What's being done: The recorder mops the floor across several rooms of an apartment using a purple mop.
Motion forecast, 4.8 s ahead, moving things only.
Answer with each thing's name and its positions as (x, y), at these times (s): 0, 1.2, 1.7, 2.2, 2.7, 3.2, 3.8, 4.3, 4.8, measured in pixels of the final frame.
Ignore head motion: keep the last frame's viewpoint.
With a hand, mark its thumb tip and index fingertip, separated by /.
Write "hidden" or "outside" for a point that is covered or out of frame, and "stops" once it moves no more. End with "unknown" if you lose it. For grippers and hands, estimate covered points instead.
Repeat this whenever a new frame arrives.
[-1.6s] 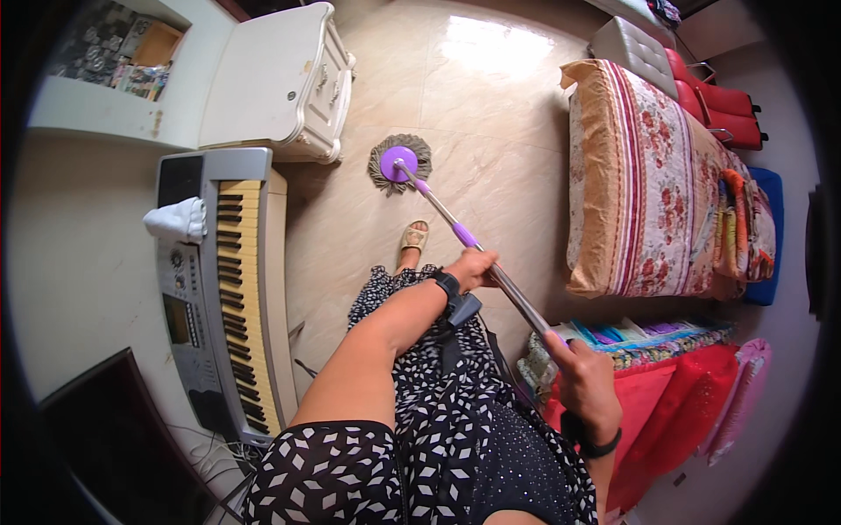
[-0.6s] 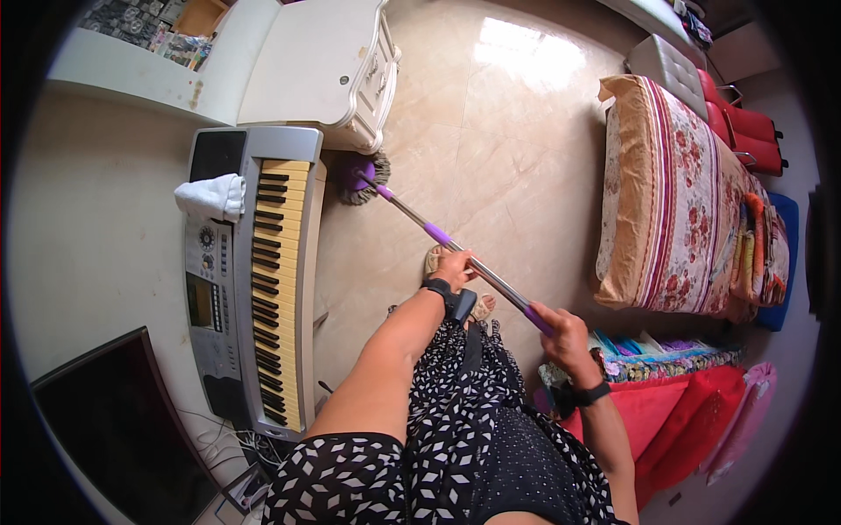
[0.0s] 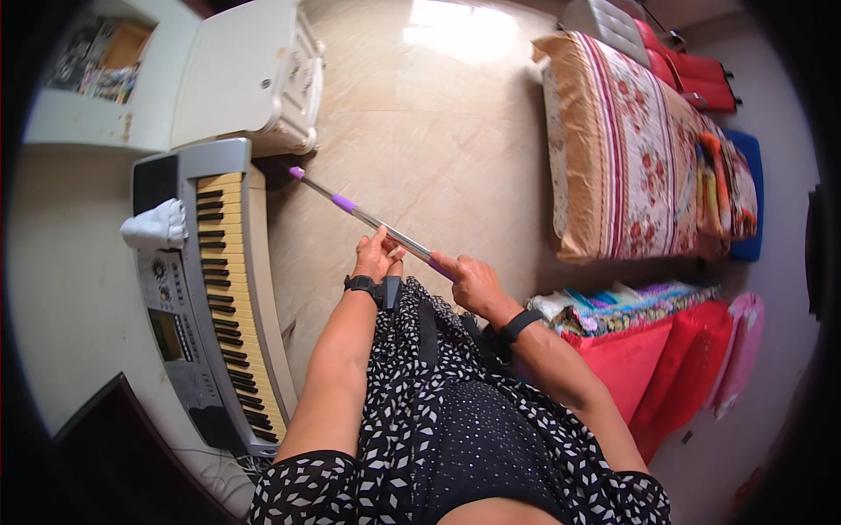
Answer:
purple spin mop with steel handle: (342, 201) (571, 328) (525, 329) (350, 313) (377, 345) (510, 357) (588, 376) (557, 389) (552, 357)
left hand: (386, 229)/(380, 230) (574, 361)/(572, 361) (551, 352)/(552, 355) (380, 304)/(384, 307) (393, 333)/(402, 332) (508, 363)/(504, 370) (557, 393)/(550, 406) (535, 420)/(533, 424) (534, 419)/(533, 425)
right hand: (463, 277)/(439, 256) (588, 461)/(595, 437) (588, 465)/(593, 436) (472, 391)/(454, 377) (498, 399)/(481, 392) (551, 476)/(557, 454) (538, 448)/(557, 416) (514, 479)/(534, 455) (524, 467)/(539, 442)

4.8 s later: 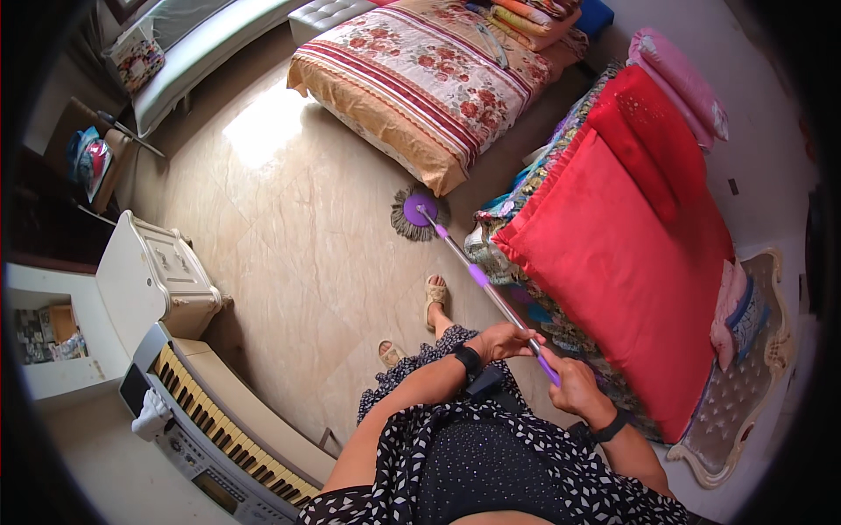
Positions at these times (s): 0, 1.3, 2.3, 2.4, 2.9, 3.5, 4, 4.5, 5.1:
purple spin mop with steel handle: (473, 269) (422, 217) (496, 202) (498, 197) (532, 139) (570, 88) (571, 97) (549, 128) (499, 248)
left hand: (533, 331)/(538, 337) (457, 250)/(466, 260) (386, 242)/(393, 243) (347, 252)/(354, 252) (277, 301)/(282, 307) (334, 243)/(333, 258) (344, 269)/(342, 287) (391, 213)/(393, 215) (519, 259)/(532, 271)
right hand: (558, 383)/(545, 348) (544, 295)/(521, 271) (460, 272)/(469, 260) (462, 264)/(472, 251) (500, 179)/(506, 177) (557, 109)/(560, 110) (558, 127)/(559, 126) (540, 181)/(543, 175) (593, 338)/(579, 311)

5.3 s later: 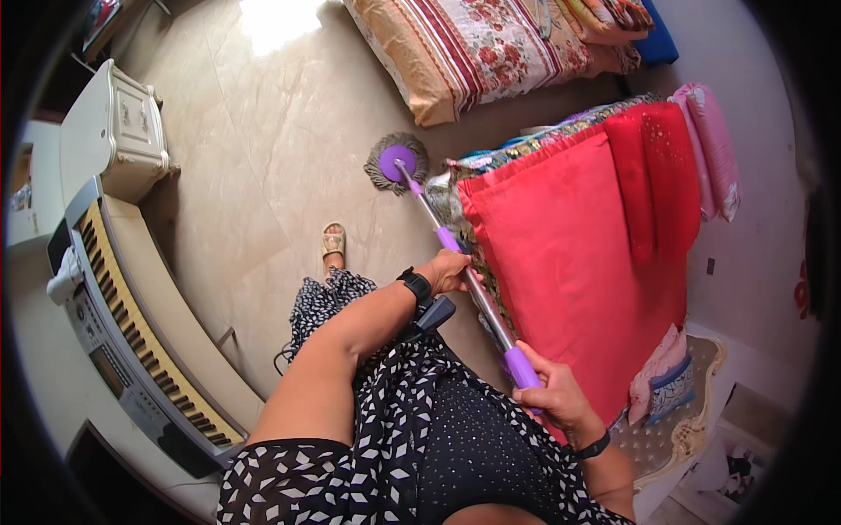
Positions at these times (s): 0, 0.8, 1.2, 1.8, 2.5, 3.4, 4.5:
purple spin mop with steel handle: (443, 234) (504, 379) (469, 352) (267, 348) (325, 328) (386, 322) (454, 349)
left hand: (472, 250)/(472, 258) (514, 406)/(512, 407) (498, 372)/(500, 375) (301, 330)/(303, 329) (365, 321)/(374, 326) (430, 340)/(432, 341) (474, 359)/(477, 357)
right hand: (521, 395)/(524, 348) (529, 495)/(538, 476) (540, 467)/(541, 445) (385, 395)/(364, 389) (460, 412)/(436, 397) (473, 452)/(470, 426) (521, 444)/(520, 424)

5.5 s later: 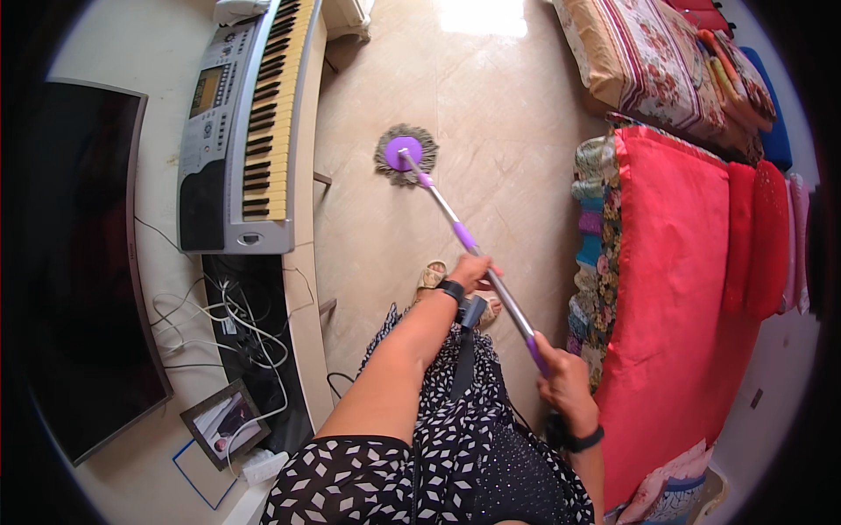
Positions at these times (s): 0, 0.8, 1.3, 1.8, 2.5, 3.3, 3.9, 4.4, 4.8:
purple spin mop with steel handle: (460, 231) (396, 208) (552, 281) (598, 364) (421, 260) (416, 328) (385, 320) (511, 390) (505, 325)
left hand: (490, 260)/(495, 266) (428, 227)/(430, 231) (565, 321)/(562, 322) (603, 384)/(598, 387) (462, 278)/(462, 281) (465, 337)/(467, 338) (433, 329)/(436, 332) (528, 431)/(526, 433) (520, 365)/(519, 358)
right hand: (547, 374)/(540, 335) (492, 294)/(477, 269) (584, 413)/(592, 385) (601, 491)/(610, 468) (498, 383)/(488, 355) (521, 438)/(505, 417) (492, 424)/(476, 401) (509, 517)/(526, 499) (507, 464)/(521, 438)

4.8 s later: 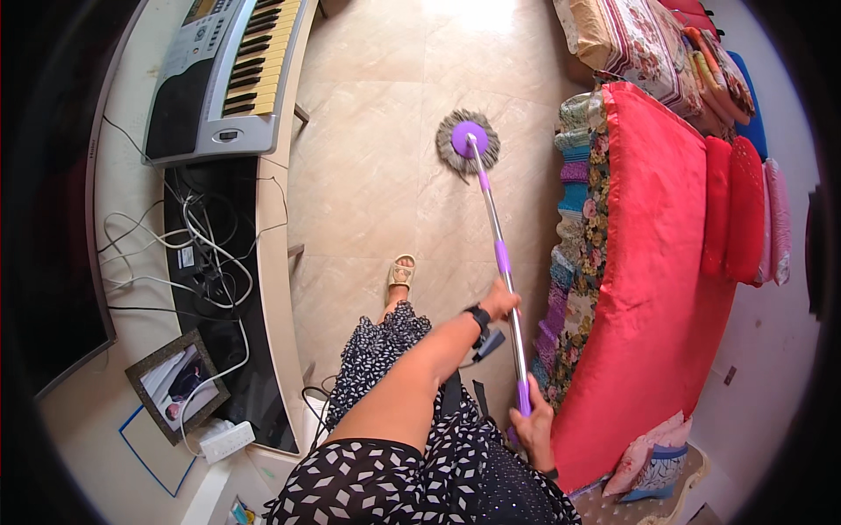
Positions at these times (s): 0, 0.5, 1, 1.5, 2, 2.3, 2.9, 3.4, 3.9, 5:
purple spin mop with steel handle: (501, 249) (369, 112) (416, 196) (542, 304) (560, 366) (522, 374) (455, 345) (548, 364) (535, 413) (489, 469)
left hand: (516, 299)/(513, 293) (414, 154)/(410, 155) (466, 234)/(444, 223) (550, 344)/(530, 325) (560, 381)/(557, 383) (534, 387)/(533, 389) (461, 340)/(462, 343) (527, 384)/(520, 386) (501, 432)/(496, 431) (473, 453)/(470, 456)
right hand: (518, 409)/(531, 377) (439, 225)/(430, 188) (507, 317)/(495, 283) (555, 421)/(563, 396) (552, 485)/(565, 462) (561, 496)/(566, 470) (530, 453)/(529, 434) (500, 467)/(520, 449) (484, 480)/(497, 472) outside

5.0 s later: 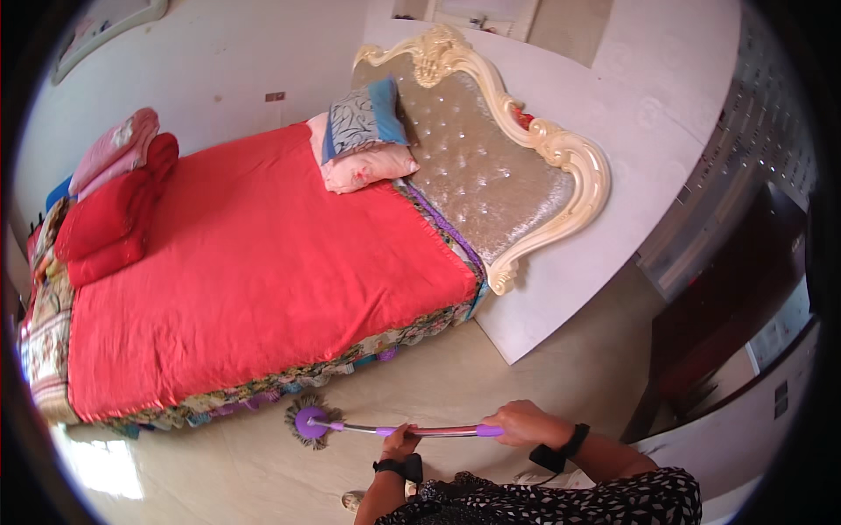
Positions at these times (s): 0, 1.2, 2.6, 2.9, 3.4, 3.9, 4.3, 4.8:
purple spin mop with steel handle: (381, 430) (304, 504) (270, 502) outside outside (330, 474) (321, 471) outside
left hand: (403, 424)/(410, 424) (318, 482)/(317, 485) (287, 464)/(291, 465) outside (295, 516)/(298, 523) (334, 423)/(352, 417) (335, 426)/(340, 423) (261, 508)/(264, 510)
right hand: (499, 434)/(490, 425) (374, 469)/(367, 471) (347, 473)/(317, 469) outside (309, 516)/outside (389, 378)/(363, 395) (389, 385)/(363, 396) (285, 504)/(264, 508)

